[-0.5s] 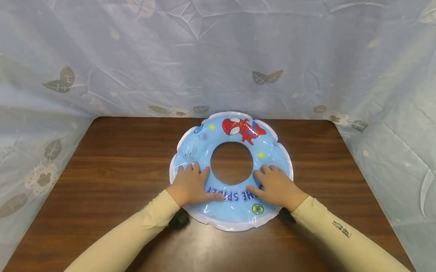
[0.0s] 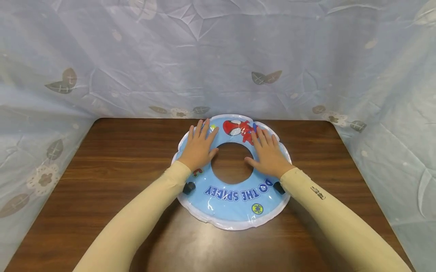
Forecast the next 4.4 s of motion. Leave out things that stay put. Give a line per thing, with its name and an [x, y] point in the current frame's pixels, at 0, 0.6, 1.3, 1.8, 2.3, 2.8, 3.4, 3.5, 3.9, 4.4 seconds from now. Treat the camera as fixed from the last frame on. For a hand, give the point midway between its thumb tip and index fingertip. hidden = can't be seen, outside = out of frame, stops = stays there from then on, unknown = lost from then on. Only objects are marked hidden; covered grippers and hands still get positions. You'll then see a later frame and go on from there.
blue Spider-Man inflatable swim ring: [232, 167] [232, 168] [232, 169] [233, 168] [229, 170] [225, 171] [222, 180] stops
left hand: [217, 139] [204, 149] [207, 162] [210, 183] [207, 180] [206, 173] [202, 174] [203, 169] [214, 146] [218, 150]
right hand: [249, 146] [247, 149] [247, 158] [247, 183] [250, 164] [245, 149] [246, 159] [244, 154] [228, 147] [227, 149]

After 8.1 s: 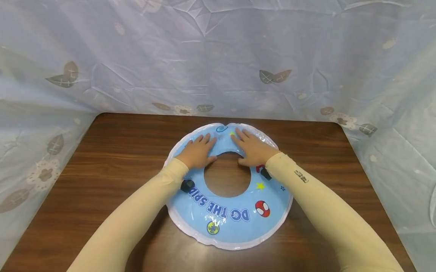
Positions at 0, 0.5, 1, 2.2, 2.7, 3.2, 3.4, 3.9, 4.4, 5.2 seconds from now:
left hand: [216, 147] [217, 143] [213, 159] [202, 183] [213, 152] [218, 149] [218, 142] unknown
right hand: [235, 148] [226, 145] [231, 161] [257, 176] [244, 155] [240, 150] [239, 144] [243, 152] [249, 182] [198, 223]

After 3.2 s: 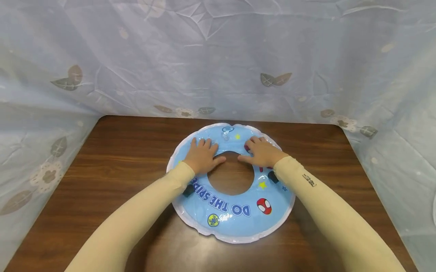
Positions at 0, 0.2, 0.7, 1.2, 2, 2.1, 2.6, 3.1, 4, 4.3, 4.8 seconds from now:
right hand: [241, 152] [241, 146] [244, 154] [250, 184] [199, 224] [201, 225] [210, 250] [245, 154] [248, 163] [249, 163] [248, 177]

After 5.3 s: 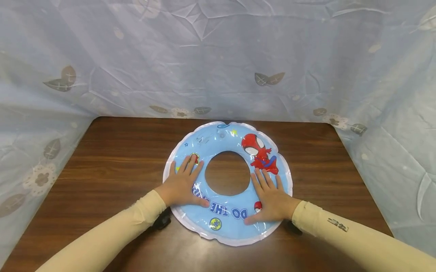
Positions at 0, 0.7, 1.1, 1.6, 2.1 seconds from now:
left hand: [205, 182] [208, 198] unknown

